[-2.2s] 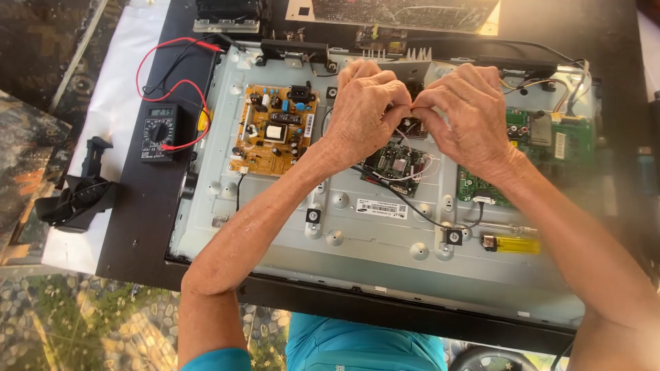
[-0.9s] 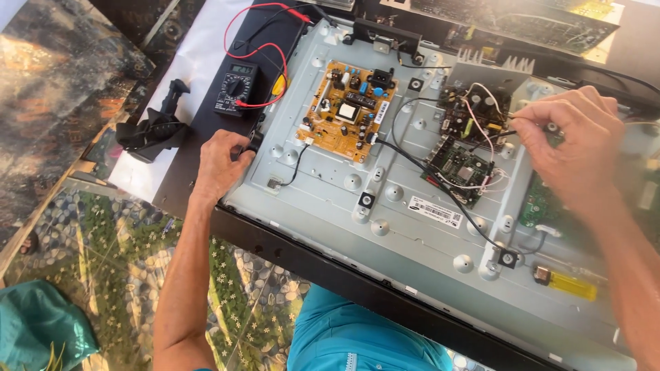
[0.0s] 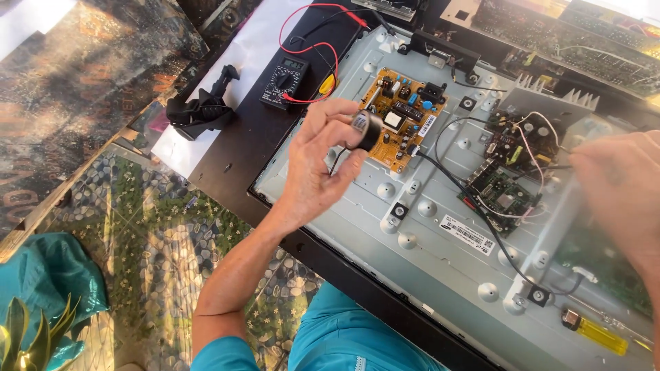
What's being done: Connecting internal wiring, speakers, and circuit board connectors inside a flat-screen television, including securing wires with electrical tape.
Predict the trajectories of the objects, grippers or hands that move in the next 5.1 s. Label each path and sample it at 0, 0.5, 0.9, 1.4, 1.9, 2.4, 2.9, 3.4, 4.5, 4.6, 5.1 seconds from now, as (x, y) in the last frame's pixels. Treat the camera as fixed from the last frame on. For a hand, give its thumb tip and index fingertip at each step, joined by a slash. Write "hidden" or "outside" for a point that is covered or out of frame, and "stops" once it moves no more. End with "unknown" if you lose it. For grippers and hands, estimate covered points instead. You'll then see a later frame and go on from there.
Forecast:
roll of black electrical tape: (365, 131) (463, 153) (530, 132) (515, 139) (518, 151) (514, 151) (510, 159) (508, 178) (515, 197) (517, 196) (516, 208)
thin black wire: (557, 167) (561, 166) (564, 166) (555, 156) (558, 157) (561, 160) (587, 161) hidden (589, 167) stops
left hand: (362, 148)/(357, 146) (451, 171)/(449, 165) (518, 147)/(518, 150) (508, 153)/(505, 150) (502, 165)/(503, 153) (498, 163)/(495, 154) (500, 171)/(495, 168) (495, 185)/(493, 176) (508, 189)/(512, 176) (505, 186)/(510, 172) (504, 197)/(508, 184)
right hand: (586, 150)/(593, 194) (575, 155)/(575, 188) (575, 147)/(568, 161) (579, 153)/(585, 157) (586, 151)/(592, 159) (588, 154)/(595, 157) (605, 163)/(618, 151) (490, 195)/(519, 160) (522, 214)/(542, 189) (523, 211)/(545, 181) (545, 209)/(545, 204)

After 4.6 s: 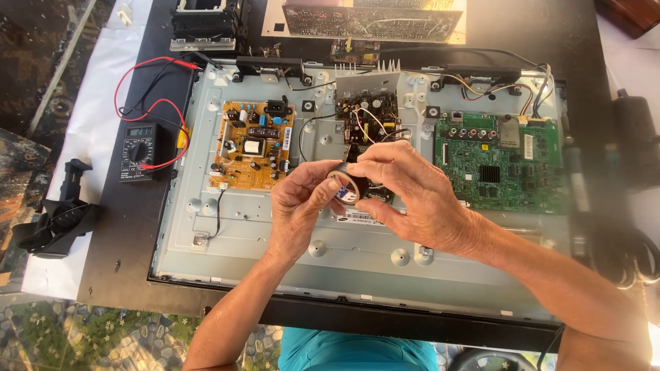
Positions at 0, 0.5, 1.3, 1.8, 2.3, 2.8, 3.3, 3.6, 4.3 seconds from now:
roll of black electrical tape: (345, 187) (352, 196) (351, 197) (345, 200) (344, 200) (341, 200) (342, 199) (341, 196) (344, 187)
left hand: (338, 180)/(342, 164) (346, 188)/(348, 173) (348, 203)/(343, 185) (349, 213)/(340, 192) (345, 215)/(335, 196) (340, 213)/(332, 200) (349, 211)/(339, 201) (349, 206)/(340, 200) (353, 200)/(337, 194)
right hand: (354, 199)/(351, 169) (367, 190)/(363, 186) (361, 203)/(360, 182) (360, 206)/(358, 183) (356, 204)/(352, 189) (383, 198)/(364, 175) (355, 199)/(352, 192) (362, 190)/(358, 191) (373, 169)/(367, 185)

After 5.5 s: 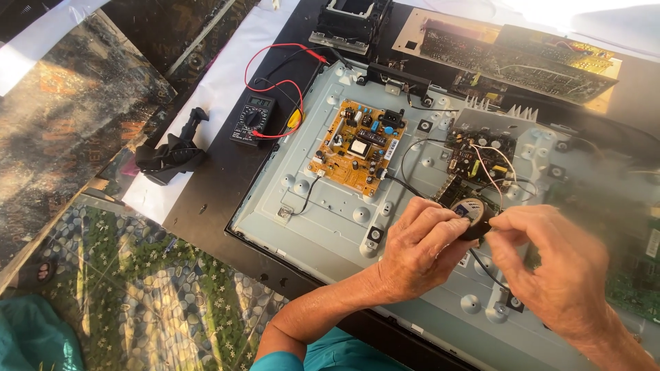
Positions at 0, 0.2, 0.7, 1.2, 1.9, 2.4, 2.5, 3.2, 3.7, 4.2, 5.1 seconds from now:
left hand: (476, 235)/(465, 224) (475, 236)/(466, 226) (474, 238)/(464, 228) (470, 240)/(460, 231) (468, 241)/(458, 233) (478, 242)/(468, 236) (479, 241)/(470, 237) (477, 240)/(469, 230) (484, 242)/(472, 234) (476, 238)/(466, 230) (466, 246)/(454, 230)
right hand: (497, 225)/(499, 226) (486, 223)/(494, 226) (489, 228)/(495, 233) (497, 217)/(494, 229) (491, 223)/(491, 224) (519, 214)/(505, 241) (525, 221)/(508, 245) (506, 221)/(506, 224) (504, 219)/(507, 231) (496, 225)/(499, 223) (506, 219)/(495, 226)

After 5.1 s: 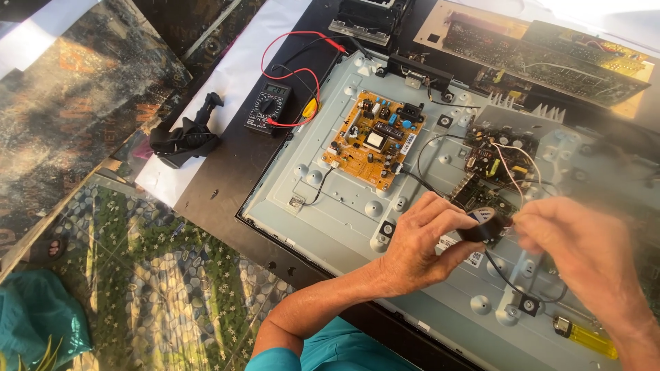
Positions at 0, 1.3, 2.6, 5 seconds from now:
roll of black electrical tape: (482, 225) (473, 228) (482, 240) hidden
left hand: (485, 244)/(473, 226) (471, 241)/(468, 225) (471, 251)/(473, 241) (291, 54)/(293, 27)
right hand: (526, 219)/(514, 226) (497, 224)/(501, 246) (509, 223)/(510, 237) unknown

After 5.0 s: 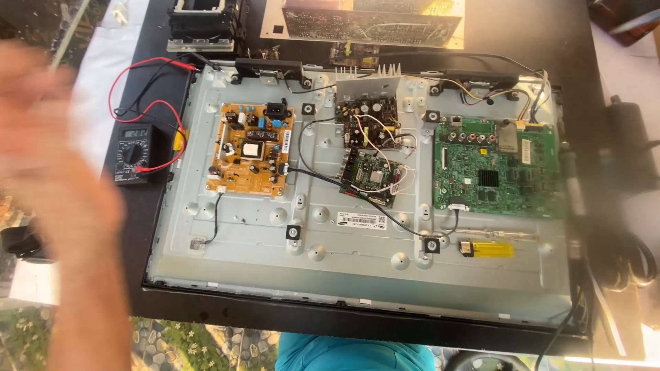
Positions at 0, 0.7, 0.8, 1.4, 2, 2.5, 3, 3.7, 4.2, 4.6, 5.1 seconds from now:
roll of black electrical tape: hidden (381, 197) (380, 200) (361, 203) (391, 183) (403, 200) (409, 200) (413, 204) (396, 216) stops
left hand: (65, 111)/(56, 79) (403, 172)/(401, 144) (403, 179)/(393, 155) (371, 179)/(358, 183) (368, 178)/(363, 170) (367, 201)/(373, 198) (363, 201)/(373, 194) (373, 210)/(375, 202) (356, 221)/(353, 219) (352, 218)/(364, 211) (366, 213)/(369, 214)

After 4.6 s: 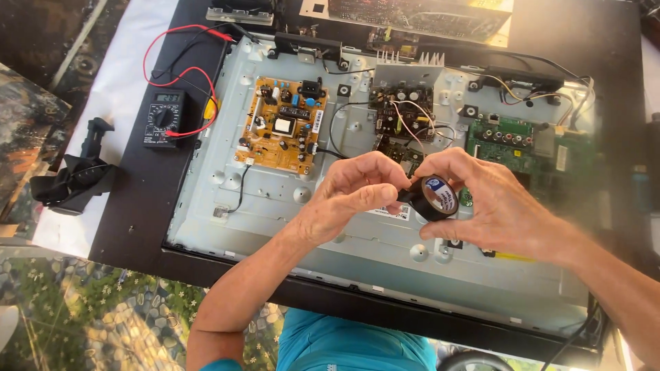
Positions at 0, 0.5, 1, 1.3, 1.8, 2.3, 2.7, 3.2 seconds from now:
roll of black electrical tape: (433, 198) (436, 201) (441, 203) (437, 203) (417, 218) (413, 210) (408, 207) (399, 197)
left hand: (394, 191)/(404, 187) (406, 190)/(406, 191) (410, 188)/(415, 192) (408, 189)/(414, 194) (423, 189)/(415, 197) (411, 191)/(402, 195) (412, 183)/(399, 189) (389, 173)/(383, 176)
right hand: (420, 238)/(419, 177) (418, 242)/(421, 183) (421, 241)/(420, 184) (420, 237)/(416, 186) (467, 222)/(467, 156) (515, 244)/(517, 230) (498, 257)/(500, 241) (551, 264)/(555, 244)

